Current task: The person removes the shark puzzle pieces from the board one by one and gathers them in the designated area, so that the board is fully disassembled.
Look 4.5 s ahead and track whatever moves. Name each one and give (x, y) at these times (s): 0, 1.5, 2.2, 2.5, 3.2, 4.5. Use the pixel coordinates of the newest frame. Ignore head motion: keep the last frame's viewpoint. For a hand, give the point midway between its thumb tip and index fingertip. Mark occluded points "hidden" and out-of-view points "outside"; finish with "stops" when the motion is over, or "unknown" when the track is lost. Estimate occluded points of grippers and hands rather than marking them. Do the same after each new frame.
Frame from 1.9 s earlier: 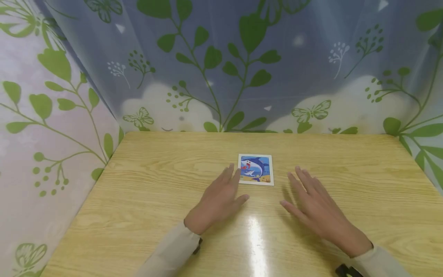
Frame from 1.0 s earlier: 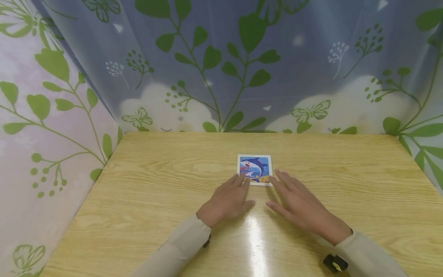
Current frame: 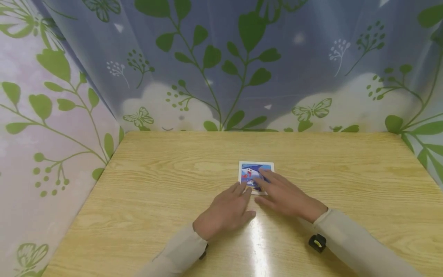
left hand: (251, 197) (241, 167) (243, 170) (243, 168) (243, 168) (242, 163)

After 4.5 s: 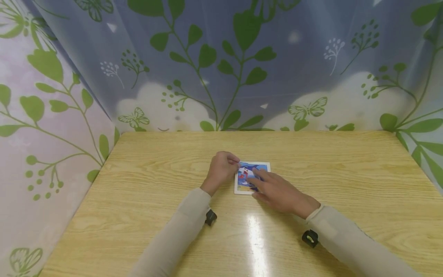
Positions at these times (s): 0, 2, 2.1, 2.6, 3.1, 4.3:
blue and white shark snout puzzle piece: (244, 167) (205, 167) stops
left hand: (238, 163) (201, 162) (202, 162) (221, 167) (240, 174) (239, 175)

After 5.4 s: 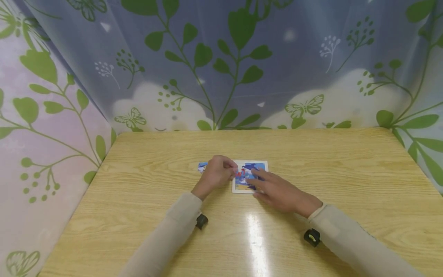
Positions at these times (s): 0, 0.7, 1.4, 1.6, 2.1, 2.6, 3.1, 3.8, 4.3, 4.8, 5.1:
red and blue puzzle piece: (242, 174) (221, 175) (200, 179) stops
yellow and blue corner puzzle piece: (240, 185) (240, 185) (240, 185) (240, 185) (240, 185) (240, 185) (240, 185) (240, 185) (240, 184) (238, 183) (229, 183)
left hand: (236, 169) (217, 169) (199, 173) (199, 174) (200, 172) (211, 172) (231, 179) (238, 183) (237, 181) (234, 178) (225, 178)

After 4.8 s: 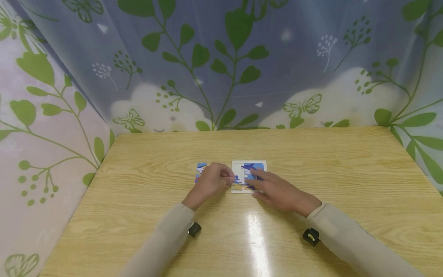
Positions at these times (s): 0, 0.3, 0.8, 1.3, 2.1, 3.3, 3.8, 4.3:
yellow and blue corner puzzle piece: (237, 183) (228, 183) (208, 185) (199, 188) stops
left hand: (233, 178) (224, 178) (206, 179) (197, 182) (197, 183) (242, 167) stops

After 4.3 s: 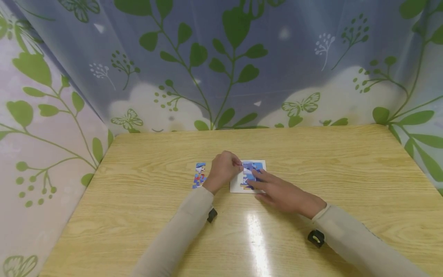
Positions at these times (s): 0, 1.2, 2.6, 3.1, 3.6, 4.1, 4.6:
white shark puzzle board: (248, 176) (248, 176) hidden (257, 177) stops
dark blue shark fin puzzle piece: (247, 165) (230, 165) (214, 167) stops
light blue and white shark belly puzzle piece: (248, 176) (248, 176) hidden (257, 176) (259, 176) stops
blue and yellow shark tail puzzle piece: (247, 187) (247, 187) hidden (255, 187) (259, 186) stops
left hand: (241, 166) (223, 163) (209, 165) (222, 164) (251, 170) (254, 172) (255, 171)

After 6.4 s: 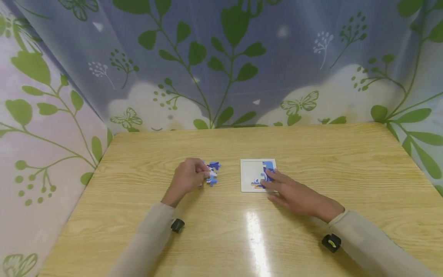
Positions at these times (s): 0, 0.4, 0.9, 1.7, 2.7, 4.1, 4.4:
blue and yellow shark tail puzzle piece: (258, 184) (258, 184) (258, 184) (258, 184) (260, 182) (222, 183) (214, 188)
left hand: (209, 172) (210, 173) (212, 171) (251, 179) (254, 179) (218, 178) (210, 181)

